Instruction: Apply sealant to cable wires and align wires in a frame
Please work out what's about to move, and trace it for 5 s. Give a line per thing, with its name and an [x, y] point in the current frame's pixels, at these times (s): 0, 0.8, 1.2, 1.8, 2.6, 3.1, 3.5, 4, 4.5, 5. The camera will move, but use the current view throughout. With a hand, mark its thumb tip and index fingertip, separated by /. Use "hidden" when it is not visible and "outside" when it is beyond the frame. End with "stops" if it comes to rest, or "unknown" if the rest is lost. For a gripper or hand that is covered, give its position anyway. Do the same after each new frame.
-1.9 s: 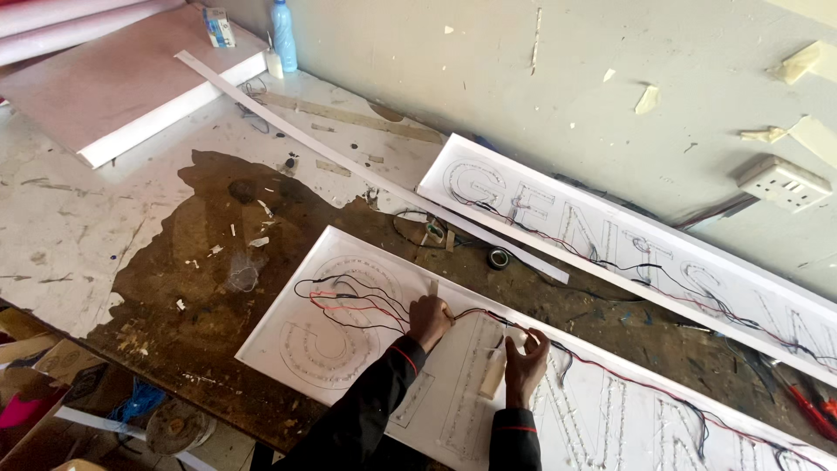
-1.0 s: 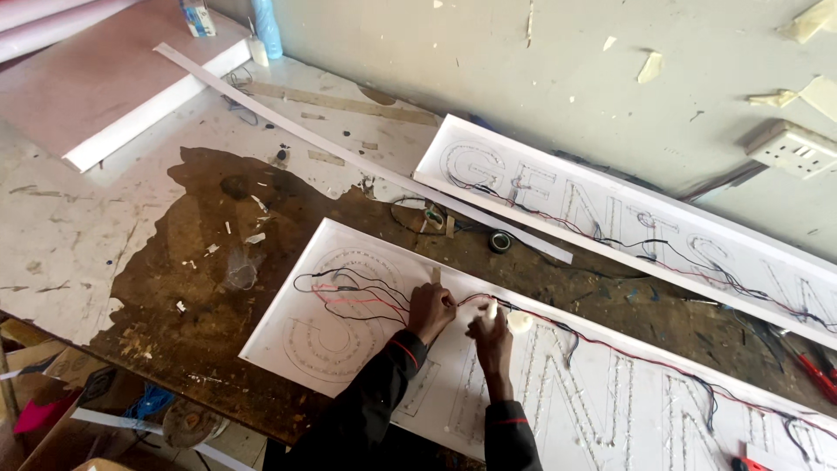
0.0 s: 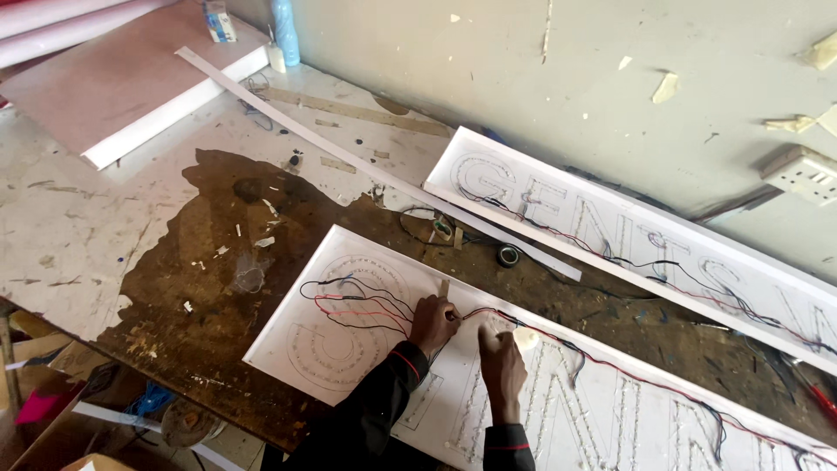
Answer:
right hand: [484, 322]/[491, 339] [485, 312]/[483, 311] [481, 317]/[481, 315] [477, 313]/[478, 311] stops

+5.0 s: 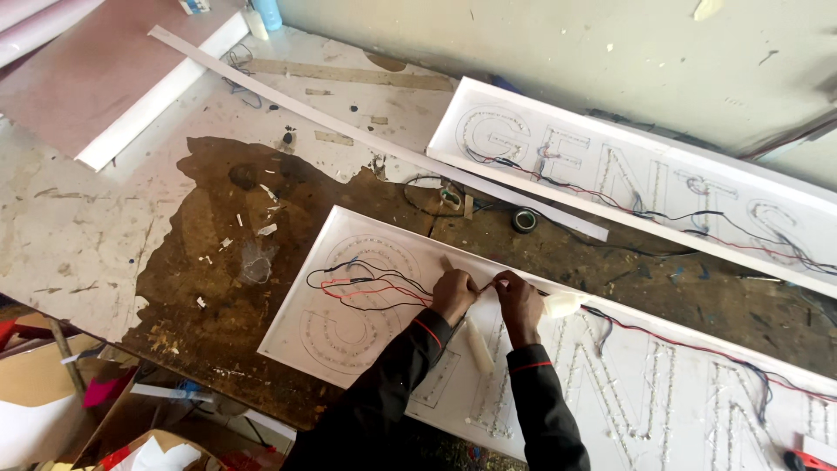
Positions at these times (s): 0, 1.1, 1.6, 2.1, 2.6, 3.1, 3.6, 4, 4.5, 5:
small white plastic container: [561, 304] [561, 304] [561, 304] [561, 304] [572, 307] [513, 332] [487, 337] [484, 342] stops
red and black wire bundle: [479, 292] [456, 299] [457, 301] [457, 302] [453, 302] stops
left hand: [478, 294]/[479, 292] [455, 328]/[450, 324] [448, 320]/[457, 320] [451, 322]/[453, 322] [455, 328]/[450, 328] [451, 327]/[445, 329] stops
right hand: [495, 284]/[493, 281] [486, 331]/[494, 330] [463, 342]/[462, 332] [479, 340]/[475, 337] [564, 295]/[581, 317] [504, 331]/[513, 345] [472, 330]/[488, 328] [469, 333]/[481, 329] stops

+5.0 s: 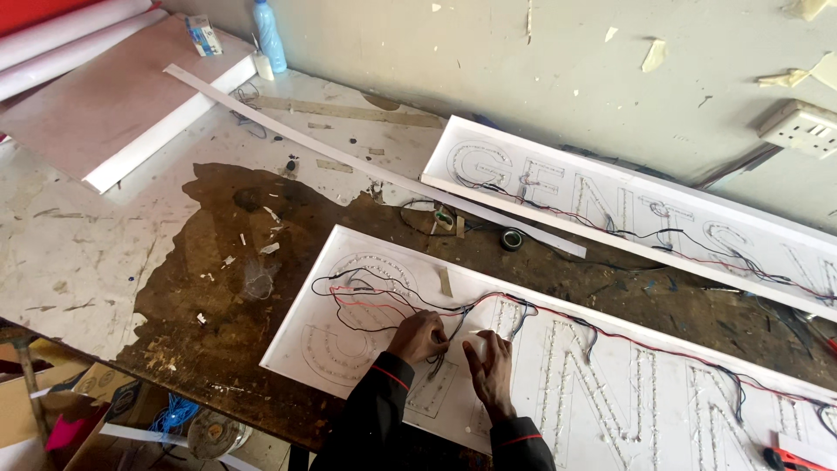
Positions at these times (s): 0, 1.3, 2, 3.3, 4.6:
small white plastic container: [477, 349] [479, 348] [478, 347] [508, 342] [512, 342]
right hand: [465, 343]/[474, 342] [464, 343]/[473, 338] [465, 343]/[474, 337] [472, 345]/[489, 339] [469, 326]/[476, 348]

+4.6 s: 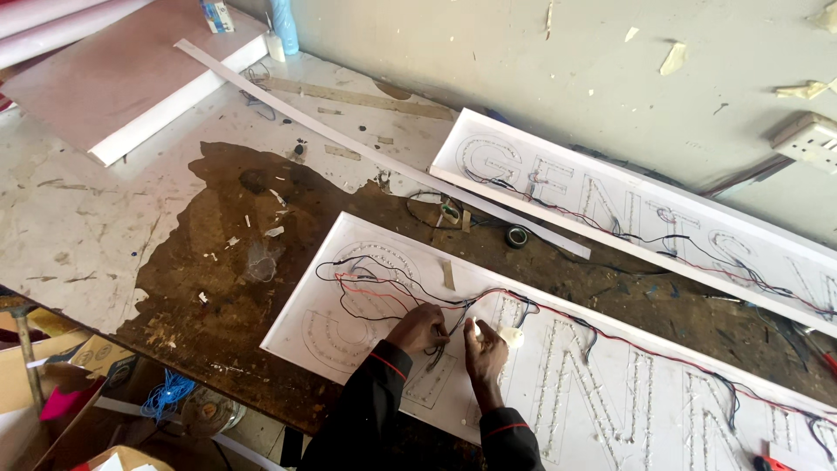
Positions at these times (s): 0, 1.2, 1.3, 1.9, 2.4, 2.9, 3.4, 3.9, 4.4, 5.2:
right hand: [469, 318]/[475, 341] [468, 332]/[468, 331] [461, 326]/[460, 324] [462, 317]/[455, 317] stops

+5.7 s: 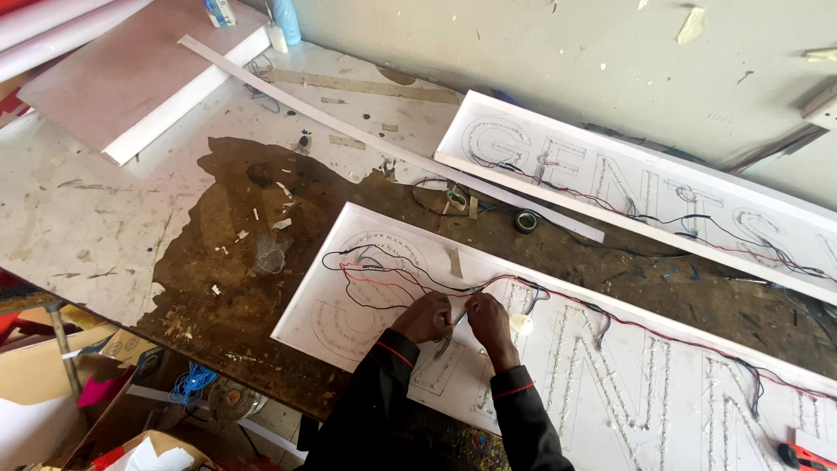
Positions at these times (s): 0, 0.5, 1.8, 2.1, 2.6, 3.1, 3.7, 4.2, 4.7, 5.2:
red and black wire bundle: [455, 292] [456, 289] [458, 285] [455, 288] [451, 293] [440, 288] [443, 283] [439, 278] [432, 270] [434, 264]
left hand: [455, 325]/[449, 324] [447, 304]/[452, 306] [445, 309]/[453, 313] [445, 312]/[449, 315] [446, 313]/[446, 307] [413, 311]/[432, 294] [390, 293]/[405, 284] [390, 267]/[376, 247] [412, 255]/[414, 241] [427, 253]/[426, 254]
right hand: [471, 308]/[466, 308] [447, 334]/[449, 320] [552, 368]/[531, 395] [440, 351]/[446, 360] [449, 327]/[449, 312] [436, 293]/[439, 278] [436, 283]/[432, 281] [436, 277]/[434, 275] [432, 272]/[435, 272] [438, 266]/[442, 265]

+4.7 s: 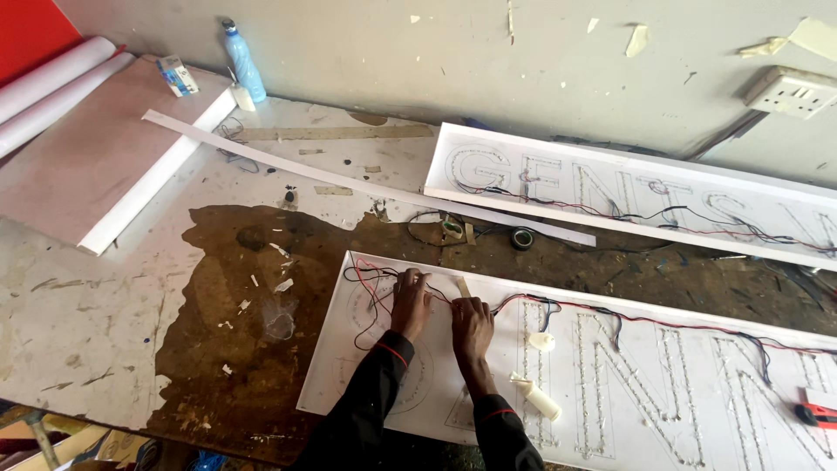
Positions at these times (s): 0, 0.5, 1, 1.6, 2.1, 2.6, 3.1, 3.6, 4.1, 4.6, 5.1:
left hand: [428, 292]/[428, 278] [443, 288]/[441, 289] [446, 287]/[443, 286] [447, 296]/[447, 294] [440, 291]/[442, 290] [443, 287]/[447, 283] [444, 289]/[445, 288] [448, 285]/[443, 287] [449, 286]/[446, 286] [449, 289]/[449, 287] [459, 295]/[453, 292]
right hand: [451, 305]/[454, 304] [455, 298]/[459, 296] [458, 290]/[464, 286] [466, 294]/[482, 278] [456, 306]/[459, 307] [452, 298]/[458, 302] [453, 298]/[459, 301] [451, 298]/[456, 300] [436, 335]/[451, 312] [448, 328]/[471, 312] [441, 328]/[468, 312]

